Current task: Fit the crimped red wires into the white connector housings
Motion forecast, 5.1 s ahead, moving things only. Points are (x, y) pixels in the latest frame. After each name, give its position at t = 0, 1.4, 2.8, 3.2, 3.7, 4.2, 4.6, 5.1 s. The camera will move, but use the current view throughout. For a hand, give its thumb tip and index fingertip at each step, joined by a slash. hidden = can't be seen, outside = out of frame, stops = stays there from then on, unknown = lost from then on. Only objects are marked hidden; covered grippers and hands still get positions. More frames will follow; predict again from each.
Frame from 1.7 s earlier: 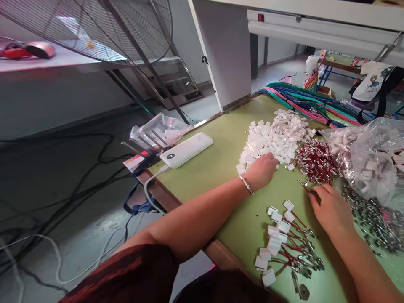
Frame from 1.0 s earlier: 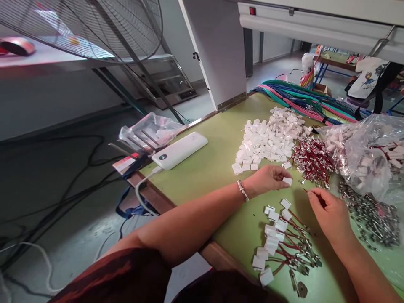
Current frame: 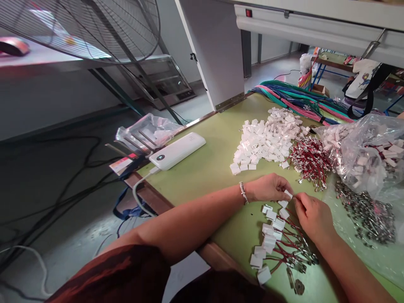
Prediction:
white connector housing: (288, 194) (275, 213) hidden hidden hidden hidden hidden hidden
crimped red wire: (295, 199) (295, 219) hidden hidden hidden hidden hidden hidden
crimped red wire: hidden hidden (323, 184) (313, 188) (291, 193) (298, 186) (296, 190) (294, 196)
left hand: (292, 200)/(292, 196) (293, 197)/(294, 199) (275, 164)/(281, 164) (298, 187)/(302, 192) (290, 190)/(297, 185) (296, 189)/(302, 190) (292, 190)/(296, 195) (296, 197)/(296, 202)
right hand: (297, 197)/(297, 204) (351, 196)/(355, 203) (323, 185)/(323, 188) (315, 190)/(317, 201) (294, 200)/(298, 208) (350, 190)/(352, 199) (342, 197)/(345, 200) (326, 198)/(320, 198)

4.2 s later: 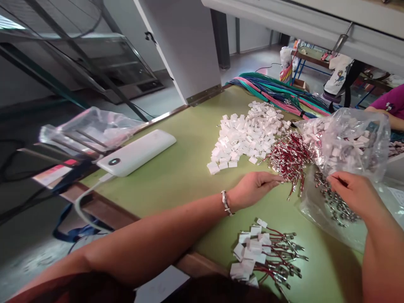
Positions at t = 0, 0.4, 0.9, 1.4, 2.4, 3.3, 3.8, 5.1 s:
crimped red wire: (280, 181) (277, 185) (275, 190) (277, 198) (268, 199) stops
crimped red wire: hidden hidden hidden hidden (308, 179) (314, 182) (290, 195) (295, 186)
left hand: (278, 184)/(284, 184) (274, 185)/(278, 189) (279, 191)/(279, 196) (278, 197)/(278, 203) (279, 194)/(279, 198) (277, 184)/(283, 181) (286, 183)/(291, 189) (282, 179)/(282, 184)
right hand: (327, 180)/(329, 188) (321, 186)/(324, 189) (307, 189)/(302, 190) (283, 200)/(280, 207) (306, 182)/(308, 190) (310, 181)/(312, 187) (287, 193)/(295, 203) (298, 187)/(295, 192)

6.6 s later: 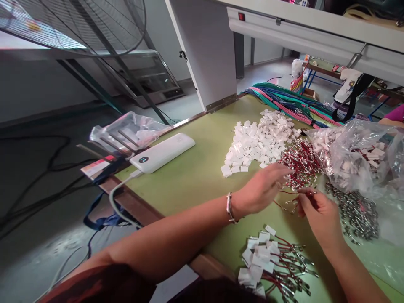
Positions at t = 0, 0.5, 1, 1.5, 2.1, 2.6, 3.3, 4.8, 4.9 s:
crimped red wire: (297, 194) (303, 192) (315, 193) (295, 199) (289, 200) (292, 211) (283, 190) (289, 197) (288, 198)
left hand: (284, 179)/(295, 174) (303, 201)/(310, 209) (285, 181)/(290, 188) (302, 202)/(295, 201) (299, 195)/(292, 201) (295, 189)/(290, 199) (292, 186)/(283, 195) (289, 197)/(287, 203) (289, 199)/(287, 204)
right hand: (301, 194)/(299, 194) (302, 194)/(298, 186) (310, 194)/(304, 193) (289, 200)/(293, 219) (287, 200)/(283, 213) (300, 210)/(285, 201) (291, 207)/(283, 188) (301, 201)/(295, 202) (298, 204)/(294, 209)

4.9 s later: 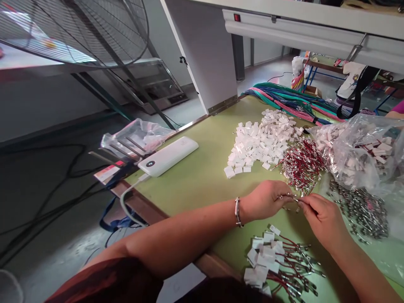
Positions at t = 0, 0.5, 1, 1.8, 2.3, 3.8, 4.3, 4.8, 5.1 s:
crimped red wire: hidden hidden (287, 185) (288, 197) (293, 207) hidden hidden hidden hidden
crimped red wire: hidden hidden hidden hidden hidden hidden (283, 182) (285, 188) (288, 192)
left hand: (292, 198)/(290, 204) (286, 178)/(288, 185) (290, 187)/(285, 200) (292, 198)/(293, 206) (290, 208)/(294, 208) (299, 192)/(296, 197) (291, 184)/(288, 192) (291, 192)/(290, 195) (293, 196)/(294, 199)
right hand: (302, 203)/(298, 208) (300, 199)/(296, 202) (319, 197)/(317, 202) (310, 199)/(305, 198) (300, 206)/(297, 216) (306, 196)/(299, 195) (335, 193)/(334, 196) (335, 193)/(336, 196) (310, 196)/(306, 197)

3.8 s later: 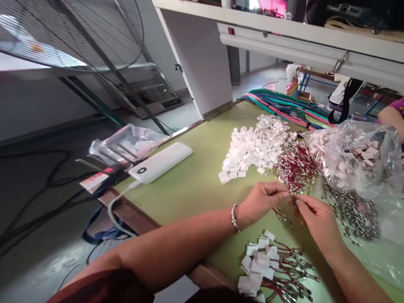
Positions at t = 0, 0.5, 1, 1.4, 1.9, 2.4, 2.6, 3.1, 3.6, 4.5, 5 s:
crimped red wire: hidden (277, 186) (279, 192) (283, 196) (285, 210) (283, 217) (283, 217) hidden hidden hidden hidden
crimped red wire: hidden hidden hidden hidden hidden hidden hidden (276, 184) (281, 197) (285, 202) (288, 210)
left hand: (292, 196)/(290, 200) (284, 188)/(282, 196) (285, 196)/(284, 199) (287, 200)/(288, 202) (279, 207)/(288, 213) (285, 205)/(281, 210) (287, 197)/(286, 202) (281, 183)/(273, 198) (287, 200)/(284, 206) (287, 206)/(286, 212) (280, 210)/(277, 214)
right hand: (300, 199)/(293, 198) (328, 196)/(327, 198) (328, 195)/(329, 198) (303, 199)/(300, 200) (292, 210)/(291, 222) (307, 196)/(310, 206) (309, 194)/(309, 204) (323, 201)/(314, 198) (325, 202)/(319, 202) (298, 207)/(292, 208) (295, 213)/(291, 219)

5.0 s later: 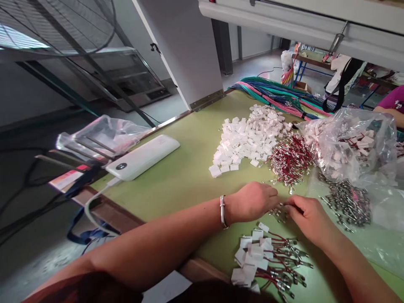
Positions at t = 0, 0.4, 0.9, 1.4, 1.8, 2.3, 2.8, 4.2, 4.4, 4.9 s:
crimped red wire: hidden (273, 184) (275, 190) (281, 197) (282, 201) (276, 202) (276, 202) hidden hidden hidden
crimped red wire: hidden hidden hidden hidden hidden hidden (275, 181) (282, 197) (282, 201) (275, 192)
left hand: (275, 202)/(271, 206) (279, 191)/(280, 191) (281, 188)/(275, 199) (279, 199)/(274, 205) (277, 202)/(275, 204) (270, 172)/(277, 170) (276, 184)/(277, 190) (281, 198)/(277, 205) (276, 203)/(273, 208) (261, 202)/(268, 182)
right hand: (290, 205)/(286, 211) (325, 198)/(325, 201) (298, 194)/(295, 196) (289, 199)/(285, 204) (287, 201)/(288, 211) (326, 194)/(323, 192) unknown

